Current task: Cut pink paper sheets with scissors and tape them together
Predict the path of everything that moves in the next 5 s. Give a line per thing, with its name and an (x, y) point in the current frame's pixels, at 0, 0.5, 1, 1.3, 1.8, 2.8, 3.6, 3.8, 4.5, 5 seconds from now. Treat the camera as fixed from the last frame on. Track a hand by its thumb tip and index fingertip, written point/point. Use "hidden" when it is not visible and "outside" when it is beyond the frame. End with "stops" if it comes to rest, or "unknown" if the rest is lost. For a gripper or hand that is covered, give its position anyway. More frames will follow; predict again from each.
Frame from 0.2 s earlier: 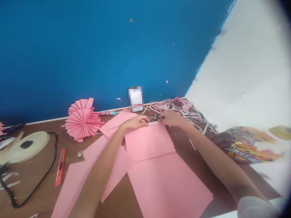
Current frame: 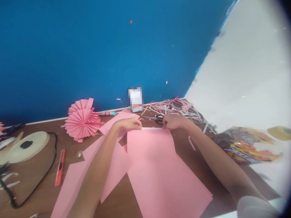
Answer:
small pink paper sheet with taped edge: (151, 144) (154, 148) (152, 154) (147, 156) (140, 157) (144, 155) (137, 164) (135, 164) (150, 160) (136, 157)
white tape backing strip: (151, 128) (157, 131) (162, 140) (161, 146) (153, 154) (159, 150) (146, 154) (140, 156) (165, 155) (153, 156)
left hand: (142, 129)/(141, 130) (140, 127)/(142, 128) (143, 124)/(143, 123) (145, 124)/(146, 123) (146, 123)/(145, 125) (144, 127)/(144, 128) (128, 129)/(128, 129) (127, 127)/(126, 128) (153, 125)/(152, 126) (150, 129)/(148, 131)
right hand: (167, 128)/(168, 129) (167, 124)/(171, 124) (150, 132)/(144, 122) (148, 131)/(148, 130) (147, 130)/(150, 132) (147, 126)/(146, 120) (151, 125)/(148, 116) (152, 124)/(148, 118) (150, 124)/(149, 123) (155, 119)/(152, 117)

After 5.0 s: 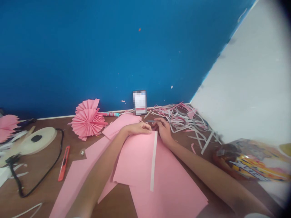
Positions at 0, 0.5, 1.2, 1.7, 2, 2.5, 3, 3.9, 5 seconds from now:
small pink paper sheet with taped edge: (136, 160) (141, 155) (133, 155) (129, 155) (129, 155) stops
white tape backing strip: (154, 160) (156, 151) (149, 155) (145, 156) (145, 155) (146, 155) stops
left hand: (153, 133)/(150, 135) (146, 127)/(147, 129) (144, 128)/(147, 130) (145, 129)/(146, 131) unknown
right hand: (158, 123)/(155, 120) (155, 125)/(152, 121) (149, 130)/(144, 126) (149, 131)/(143, 127) (149, 130)/(144, 127) (149, 129)/(143, 126) (149, 129)/(143, 124) (150, 129)/(143, 120) (151, 131)/(144, 122)

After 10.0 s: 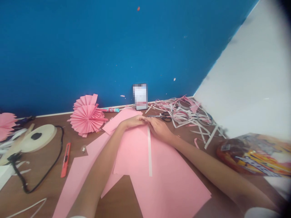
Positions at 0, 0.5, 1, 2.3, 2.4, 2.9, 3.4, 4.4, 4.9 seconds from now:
small pink paper sheet with taped edge: (133, 151) (134, 149) (135, 150) (143, 137) (140, 133) (134, 123) (139, 136) (151, 145) (150, 146)
white tape backing strip: (150, 151) (150, 149) (150, 149) (153, 121) (154, 114) (171, 106) hidden hidden hidden
left hand: (147, 124)/(152, 124) (149, 123)/(151, 124) (147, 122)/(148, 125) (142, 111)/(142, 113) (138, 110)/(138, 112) (128, 109)/(130, 109) (137, 111)/(138, 113) (123, 124)/(122, 120) (122, 123)/(124, 120)
right hand: (152, 125)/(144, 119) (153, 125)/(145, 118) (155, 127)/(145, 118) (164, 113)/(158, 113) (167, 111)/(162, 111) (192, 101)/(190, 100) (174, 102)/(172, 100) (154, 134)/(147, 130) (152, 132)/(146, 127)

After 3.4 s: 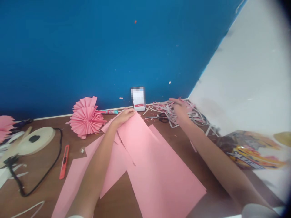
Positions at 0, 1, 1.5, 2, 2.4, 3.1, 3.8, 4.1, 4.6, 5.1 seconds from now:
small pink paper sheet with taped edge: (137, 137) (149, 145) (148, 146) stops
narrow pink paper strip: hidden hidden hidden (122, 116) (133, 115) (146, 125) (149, 128) stops
left hand: (136, 112)/(137, 115) (122, 125)/(121, 122) (121, 124)/(123, 121) (116, 123)/(116, 122) (128, 122)/(127, 122) (135, 125)/(134, 127) (132, 126)/(134, 123) stops
right hand: (170, 104)/(168, 102) (152, 134)/(145, 130) (150, 132)/(144, 128) (151, 129)/(145, 126) (151, 118)/(147, 113) (157, 123)/(158, 127) (165, 129)/(163, 130) (168, 131)/(163, 131) stops

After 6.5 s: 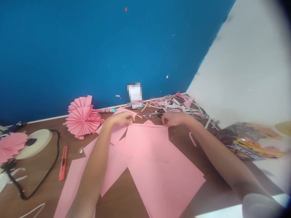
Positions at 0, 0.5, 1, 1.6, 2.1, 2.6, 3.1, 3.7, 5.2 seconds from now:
narrow pink paper strip: (148, 125) (149, 125) (150, 125) (149, 120) (151, 102) (139, 132) (142, 128) (141, 123) (147, 125)
right hand: (169, 127)/(166, 127) (170, 126)/(168, 128) (170, 127)/(164, 124) (170, 121)/(163, 119) (167, 106)/(165, 107) (151, 130)/(151, 132) (151, 129)/(150, 130) (150, 125)/(151, 124) (168, 122)/(164, 123)

